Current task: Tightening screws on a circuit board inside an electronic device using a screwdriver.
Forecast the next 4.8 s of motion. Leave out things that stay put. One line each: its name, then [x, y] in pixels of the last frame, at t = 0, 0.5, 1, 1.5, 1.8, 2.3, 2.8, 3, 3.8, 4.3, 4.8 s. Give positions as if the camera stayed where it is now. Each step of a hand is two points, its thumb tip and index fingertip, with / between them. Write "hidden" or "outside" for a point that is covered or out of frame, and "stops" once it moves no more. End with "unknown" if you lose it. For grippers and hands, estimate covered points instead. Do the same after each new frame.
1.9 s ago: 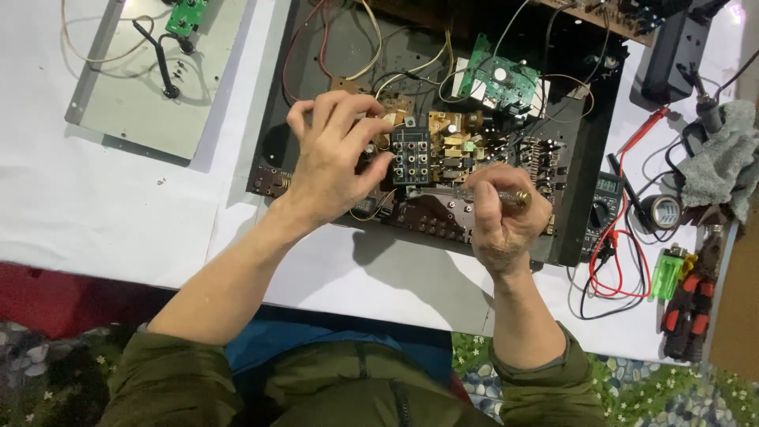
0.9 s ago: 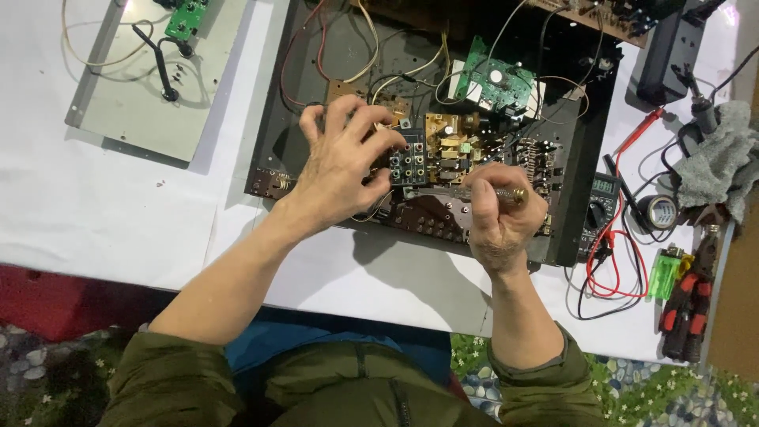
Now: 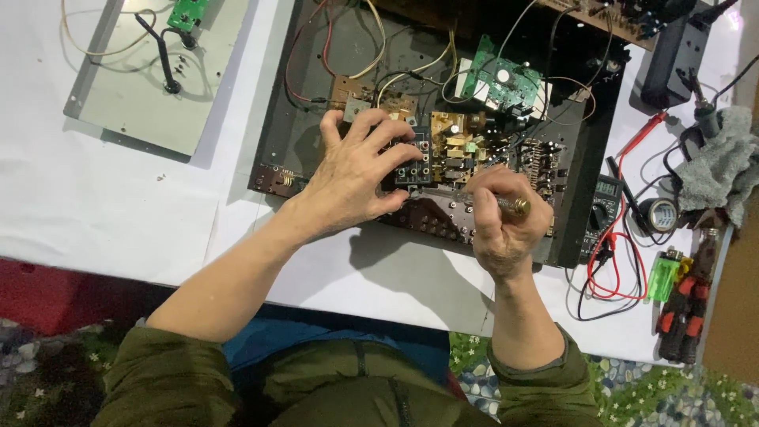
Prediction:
clear-handled screwdriver with brass cap: [472, 198] [471, 198] [471, 198] [535, 175] [509, 171] [510, 173] [510, 173] [515, 174] [513, 173] [532, 181] [469, 179]
right hand: [481, 188]/[471, 194] [479, 191]/[472, 193] [480, 189]/[473, 192] [556, 160]/[547, 163] [527, 150]/[521, 161] [528, 151]/[524, 164] [530, 152]/[526, 166] [535, 153]/[526, 165] [532, 151]/[527, 165] [545, 158]/[541, 150] [485, 164]/[481, 150]

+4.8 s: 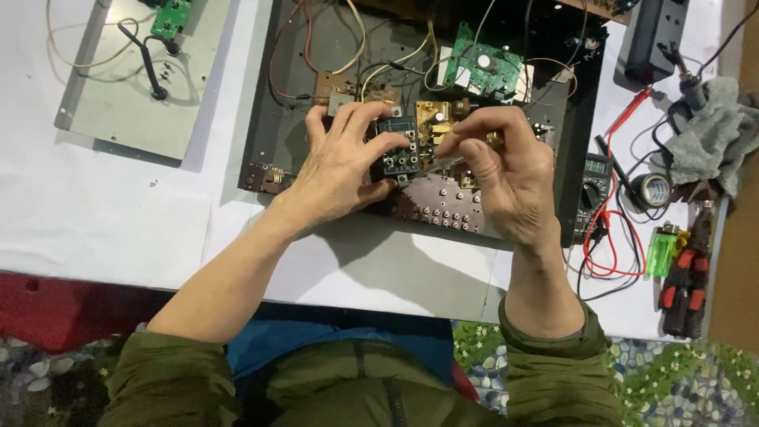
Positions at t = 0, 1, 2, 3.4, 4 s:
clear-handled screwdriver with brass cap: [451, 159] [416, 172] hidden hidden hidden
right hand: [464, 143]/[461, 130] [418, 171]/[417, 158] [404, 171]/[417, 209] [452, 141]/[453, 193] [427, 154]/[397, 172]

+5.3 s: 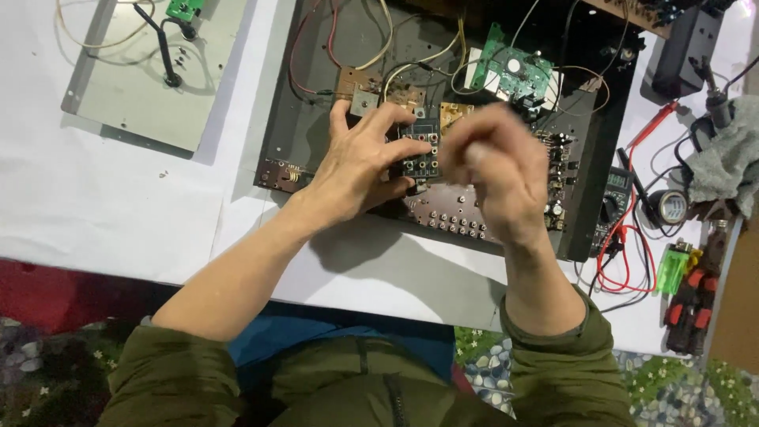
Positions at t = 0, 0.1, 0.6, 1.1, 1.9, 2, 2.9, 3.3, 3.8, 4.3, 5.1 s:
clear-handled screwdriver with brass cap: [446, 179] [466, 175] [439, 177] [475, 169] [452, 190] [448, 189] [453, 187] [449, 187] [443, 188] hidden hidden
right hand: [471, 159]/[442, 147] [492, 125]/[470, 111] [476, 143]/[461, 137] [516, 109]/[500, 112] [514, 170]/[495, 161] [498, 168]/[476, 167] [487, 180]/[469, 175] [478, 184]/[458, 176] [468, 186]/[449, 160] [457, 188]/[432, 165] [421, 182]/[400, 201]

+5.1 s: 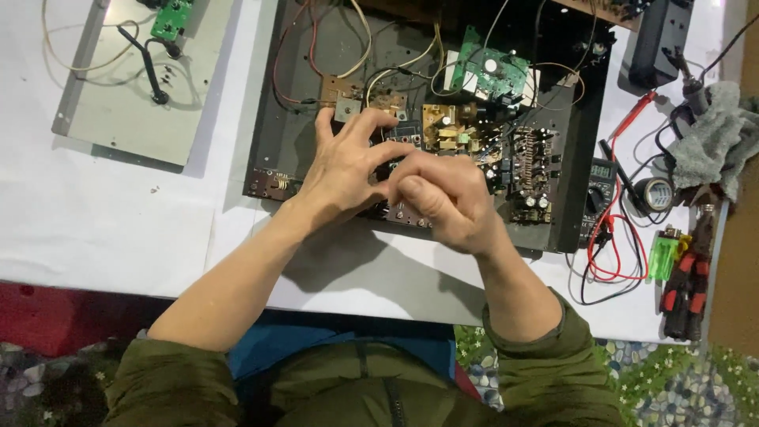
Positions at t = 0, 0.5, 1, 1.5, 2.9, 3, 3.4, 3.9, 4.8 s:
clear-handled screwdriver with brass cap: hidden [431, 179] [423, 184] hidden [447, 173] [440, 175] [439, 173] hidden hidden
right hand: [401, 181]/[384, 202] [454, 142]/[427, 116] [470, 162]/[458, 148] [438, 167]/[405, 145] [465, 139]/[460, 152] [460, 149]/[450, 149] [461, 147]/[451, 126] [414, 196]/[381, 197] [434, 186]/[405, 177]

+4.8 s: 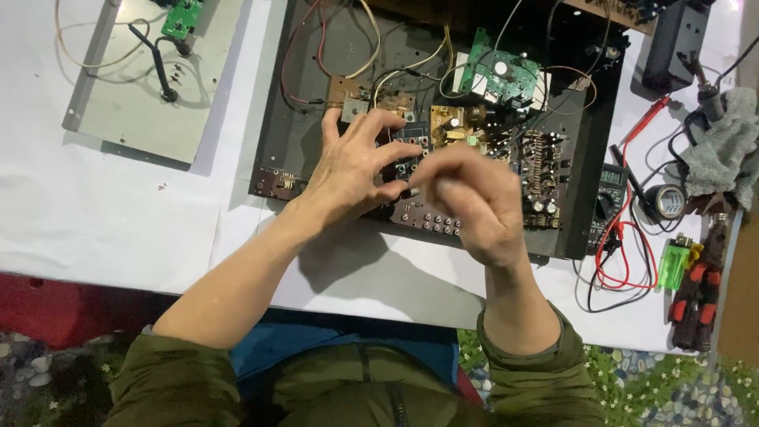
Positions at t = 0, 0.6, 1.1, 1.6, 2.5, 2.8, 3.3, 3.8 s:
clear-handled screwdriver with brass cap: hidden hidden [437, 184] [454, 180] [446, 173] [446, 171] [450, 177] [454, 165]
right hand: [441, 188]/[411, 179] [434, 185]/[404, 178] [524, 139]/[476, 149] [476, 141]/[459, 132] [450, 152]/[456, 153] [451, 169]/[449, 140] [447, 183]/[446, 161] [452, 165]/[461, 142]

